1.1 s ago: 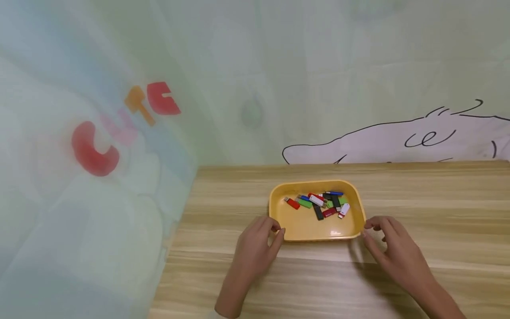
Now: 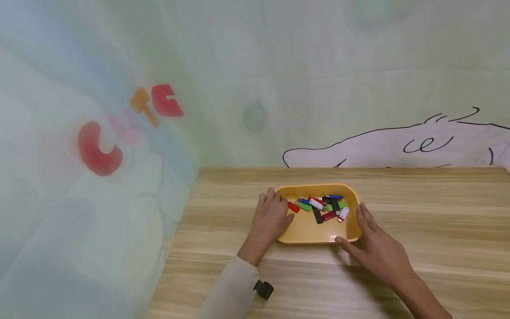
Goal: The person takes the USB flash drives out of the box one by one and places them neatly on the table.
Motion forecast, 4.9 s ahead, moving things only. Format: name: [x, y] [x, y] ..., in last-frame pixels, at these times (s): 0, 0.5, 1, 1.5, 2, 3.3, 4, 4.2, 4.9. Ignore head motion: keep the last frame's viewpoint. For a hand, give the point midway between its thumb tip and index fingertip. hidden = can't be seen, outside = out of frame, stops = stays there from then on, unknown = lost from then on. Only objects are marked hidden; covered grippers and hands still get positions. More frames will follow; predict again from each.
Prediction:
red USB flash drive: [292, 206] [296, 209] [296, 209] [294, 209] [293, 210] [287, 246] [282, 263] stops
left hand: [279, 211] [284, 212] [284, 212] [283, 206] [283, 209] [278, 245] [275, 261] stops

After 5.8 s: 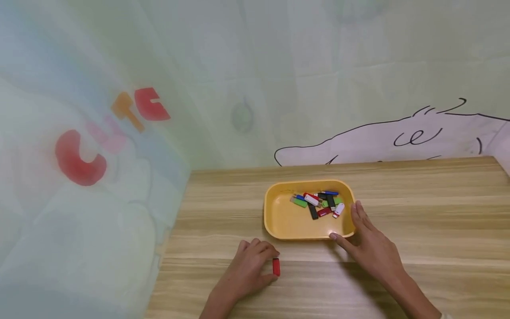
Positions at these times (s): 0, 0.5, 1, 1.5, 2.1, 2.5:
left hand: [269, 263] [268, 250] [274, 229] [278, 211] [288, 207] [290, 209]

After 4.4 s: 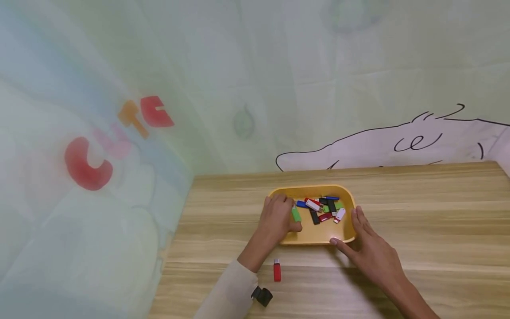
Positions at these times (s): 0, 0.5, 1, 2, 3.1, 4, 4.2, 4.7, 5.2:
green USB flash drive: [296, 214] [291, 221] [290, 234] [289, 257] [289, 270] stops
left hand: [287, 214] [283, 221] [281, 234] [281, 256] [281, 269] [280, 270] [280, 270] [279, 271] [283, 269]

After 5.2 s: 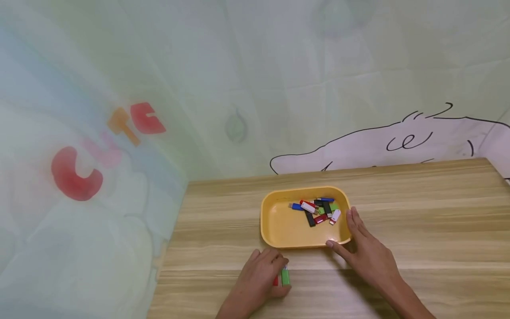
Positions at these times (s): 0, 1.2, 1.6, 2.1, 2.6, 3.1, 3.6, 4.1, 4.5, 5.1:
left hand: [280, 273] [277, 219] [279, 211] [282, 210] [286, 208] [290, 208] [289, 209] [287, 220] [285, 219] [288, 213]

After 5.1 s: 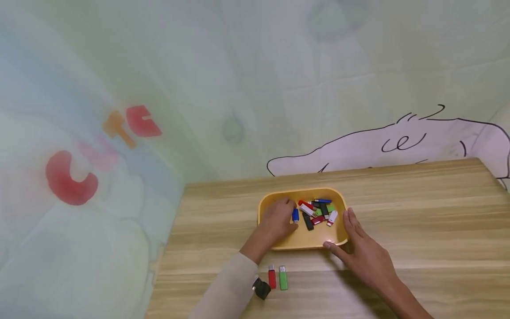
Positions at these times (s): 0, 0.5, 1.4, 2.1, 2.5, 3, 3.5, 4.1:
blue USB flash drive: [296, 215] [295, 217] [291, 222] [292, 248] [294, 264] [293, 272] [293, 275] [294, 277]
left hand: [285, 215] [288, 215] [283, 223] [284, 248] [287, 264] [285, 272] stops

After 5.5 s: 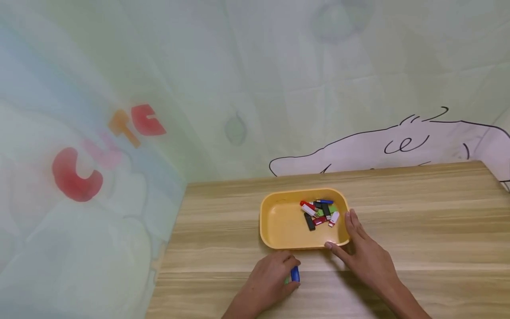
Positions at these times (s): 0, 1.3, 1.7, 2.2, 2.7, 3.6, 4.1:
left hand: [289, 272] [293, 224] [295, 221] stops

